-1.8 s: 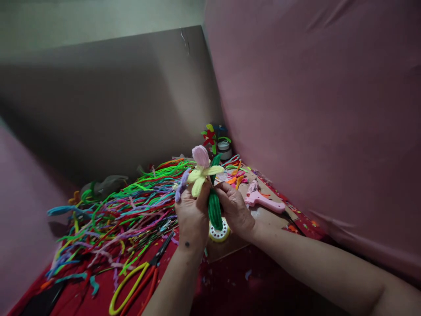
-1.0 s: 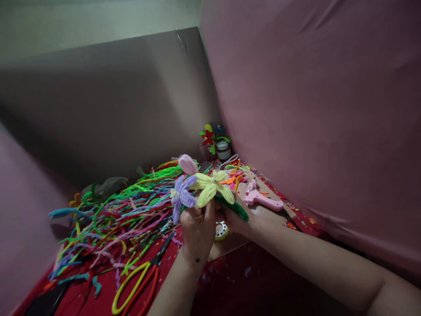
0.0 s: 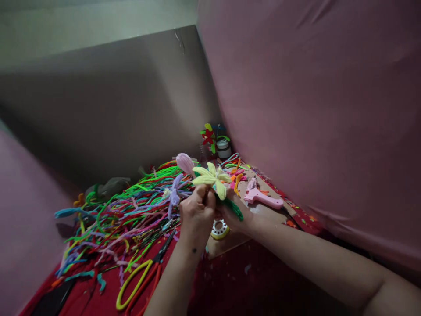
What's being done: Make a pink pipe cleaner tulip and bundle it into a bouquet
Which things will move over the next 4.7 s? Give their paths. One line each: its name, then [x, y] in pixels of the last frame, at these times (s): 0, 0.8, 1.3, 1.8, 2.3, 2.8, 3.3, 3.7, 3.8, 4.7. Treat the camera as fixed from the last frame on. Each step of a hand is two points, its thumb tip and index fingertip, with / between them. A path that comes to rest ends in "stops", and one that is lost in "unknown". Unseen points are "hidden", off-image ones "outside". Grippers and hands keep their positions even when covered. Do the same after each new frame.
pipe cleaner flower bouquet: [201, 183] [205, 174] [200, 180] [200, 183] [199, 178] [199, 177] [200, 184] [202, 187] [207, 188] [208, 179]
right hand: [209, 193]/[217, 202] [211, 190]/[214, 191] [210, 197]/[215, 199] [205, 195]/[211, 203] [207, 191]/[211, 199] [205, 189]/[211, 198] [209, 192]/[209, 194] [207, 196]/[206, 201] stops

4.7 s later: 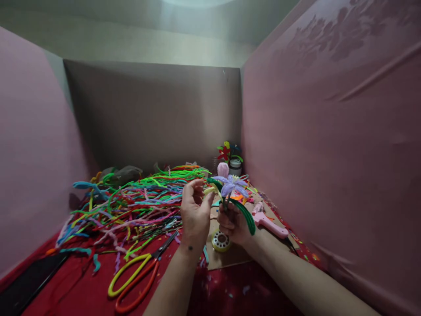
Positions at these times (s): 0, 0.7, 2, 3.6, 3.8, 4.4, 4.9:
pipe cleaner flower bouquet: [226, 189] [228, 185] [216, 183] [214, 185] [211, 186] [218, 185] [216, 186]
left hand: [213, 190]/[204, 181] [210, 196]/[207, 193] [219, 196]/[216, 195] [216, 192]/[215, 193] [215, 195]/[213, 193] unknown
right hand: [227, 203]/[222, 209] [230, 201]/[226, 205] [218, 199]/[218, 202] [215, 205]/[216, 200] [225, 195]/[223, 194] [224, 194]/[226, 194] [223, 196]/[228, 196]

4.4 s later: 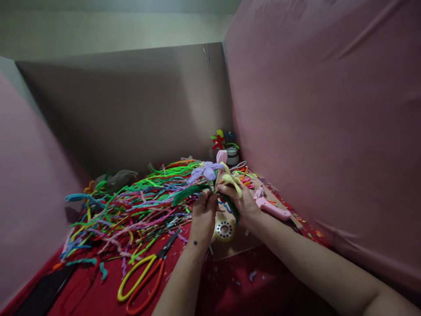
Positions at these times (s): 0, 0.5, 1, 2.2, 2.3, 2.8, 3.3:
pipe cleaner flower bouquet: [212, 178] [210, 179] [208, 177] [203, 175] [203, 175] [204, 179] [199, 180]
right hand: [220, 186]/[222, 186] [218, 189]/[223, 188] [218, 189]/[219, 187] [211, 202]/[212, 206] [210, 203]/[216, 211] [211, 198]/[207, 201] [208, 202]/[207, 213]

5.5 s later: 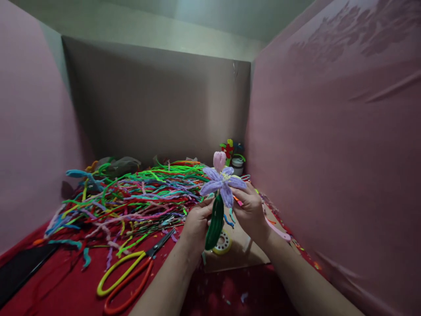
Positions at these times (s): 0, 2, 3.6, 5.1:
pipe cleaner flower bouquet: [220, 186] [217, 201] [209, 187] [153, 134]
right hand: [228, 195]/[221, 191] [230, 178]/[222, 169] [240, 171]/[239, 160] [158, 126]/[160, 125]

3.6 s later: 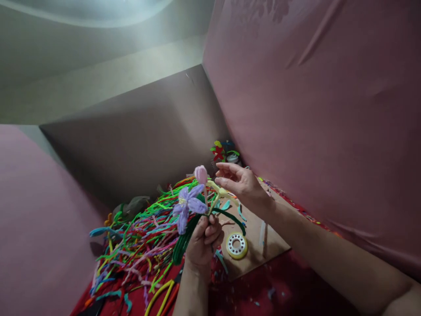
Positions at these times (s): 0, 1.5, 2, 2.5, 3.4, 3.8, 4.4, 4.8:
pipe cleaner flower bouquet: [201, 203] [143, 171] [151, 190] stops
right hand: [217, 181]/[216, 168] [145, 161]/[146, 159] [146, 181]/[146, 177] [157, 168]/[154, 169] [217, 202]/[209, 201] [222, 191]/[215, 190] [194, 271]/[202, 269] [210, 307]/[211, 307]

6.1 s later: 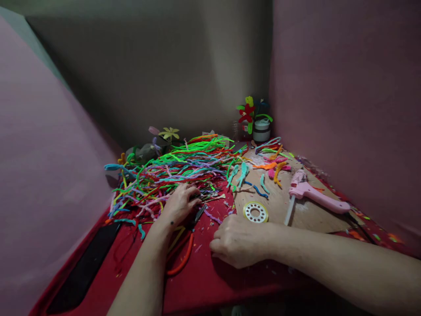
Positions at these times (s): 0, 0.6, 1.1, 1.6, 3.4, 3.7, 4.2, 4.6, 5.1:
red pipe cleaner: hidden hidden hidden hidden hidden hidden [188, 181] [234, 181] [235, 181]
left hand: [200, 199]/[201, 197] [193, 186]/[193, 189] [177, 179]/[180, 188] [180, 181]/[182, 189] unknown
right hand: [219, 253]/[223, 253] [219, 253]/[224, 254] [218, 249]/[225, 249] [216, 255]/[222, 256] [221, 224]/[224, 229] [222, 226]/[224, 232] [213, 222]/[210, 224] [219, 188]/[217, 193] [219, 186]/[215, 194]

